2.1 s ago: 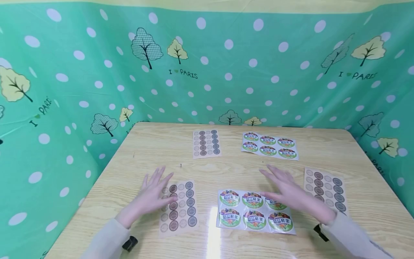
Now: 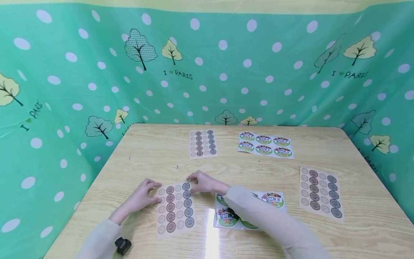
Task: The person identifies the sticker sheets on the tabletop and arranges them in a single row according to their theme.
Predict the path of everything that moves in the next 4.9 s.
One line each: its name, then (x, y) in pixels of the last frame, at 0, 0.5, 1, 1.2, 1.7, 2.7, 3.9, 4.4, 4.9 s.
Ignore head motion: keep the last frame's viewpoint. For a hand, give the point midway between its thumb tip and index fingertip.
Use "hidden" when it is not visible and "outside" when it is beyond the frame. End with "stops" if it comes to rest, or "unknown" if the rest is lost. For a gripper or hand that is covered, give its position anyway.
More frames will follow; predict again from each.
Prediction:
brown sheet of round stickers: (175, 209) (175, 209) (175, 209) (175, 208) (172, 201) (159, 186) (150, 177) stops
left hand: (157, 194) (158, 194) (159, 197) (160, 195) (155, 181) (143, 168) (135, 164) stops
right hand: (185, 188) (184, 191) (184, 190) (186, 190) (183, 183) (175, 171) (165, 169) stops

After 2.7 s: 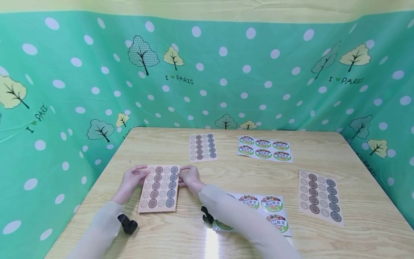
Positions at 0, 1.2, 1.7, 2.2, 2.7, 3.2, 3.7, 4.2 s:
brown sheet of round stickers: (160, 189) (150, 180) stops
left hand: (144, 170) (136, 166) (135, 166) (136, 166) (140, 163) (152, 160) (166, 157) (177, 154)
right hand: (175, 173) (165, 171) (165, 172) (165, 172) (167, 170) (180, 164) (195, 160) (206, 156)

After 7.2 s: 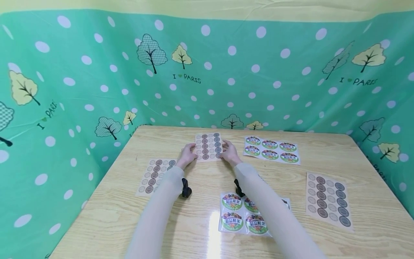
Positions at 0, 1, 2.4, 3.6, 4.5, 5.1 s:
brown sheet of round stickers: (208, 147) (209, 145) (202, 160) (194, 171) (191, 174) (190, 175)
left hand: (195, 150) (193, 148) (184, 162) (174, 172) (171, 176) (171, 177)
right hand: (219, 149) (220, 149) (216, 164) (207, 176) stops

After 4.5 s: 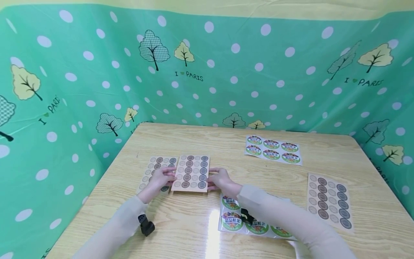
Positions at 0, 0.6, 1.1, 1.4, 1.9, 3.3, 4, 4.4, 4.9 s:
left hand: (172, 174) (171, 175) (172, 177) (172, 177) (172, 178) (170, 179) (174, 175) (185, 174) (202, 172)
right hand: (205, 177) (205, 176) (204, 178) (204, 179) (204, 181) (201, 181) (206, 182) (215, 181) (233, 181)

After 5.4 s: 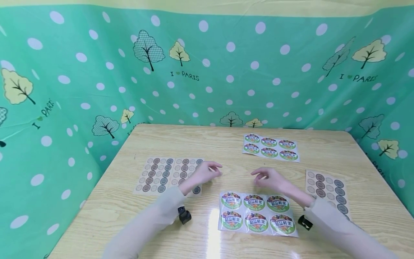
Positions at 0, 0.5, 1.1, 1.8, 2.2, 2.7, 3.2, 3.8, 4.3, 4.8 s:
left hand: (220, 172) (239, 173) (263, 177) (289, 185) (298, 187) (307, 187) (306, 185) (308, 185) stops
right hand: (252, 180) (274, 179) (299, 182) (326, 190) (337, 191) (341, 192) (341, 192) (341, 195) stops

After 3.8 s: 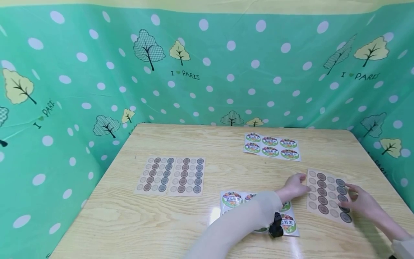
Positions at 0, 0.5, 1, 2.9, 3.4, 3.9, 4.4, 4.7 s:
brown sheet of round stickers: (329, 196) (329, 196) (330, 196) (312, 185) (298, 179) (282, 174) (269, 171) (263, 170)
left hand: (309, 184) (311, 186) (311, 187) (293, 177) (279, 172) (263, 169) (251, 166) (244, 165)

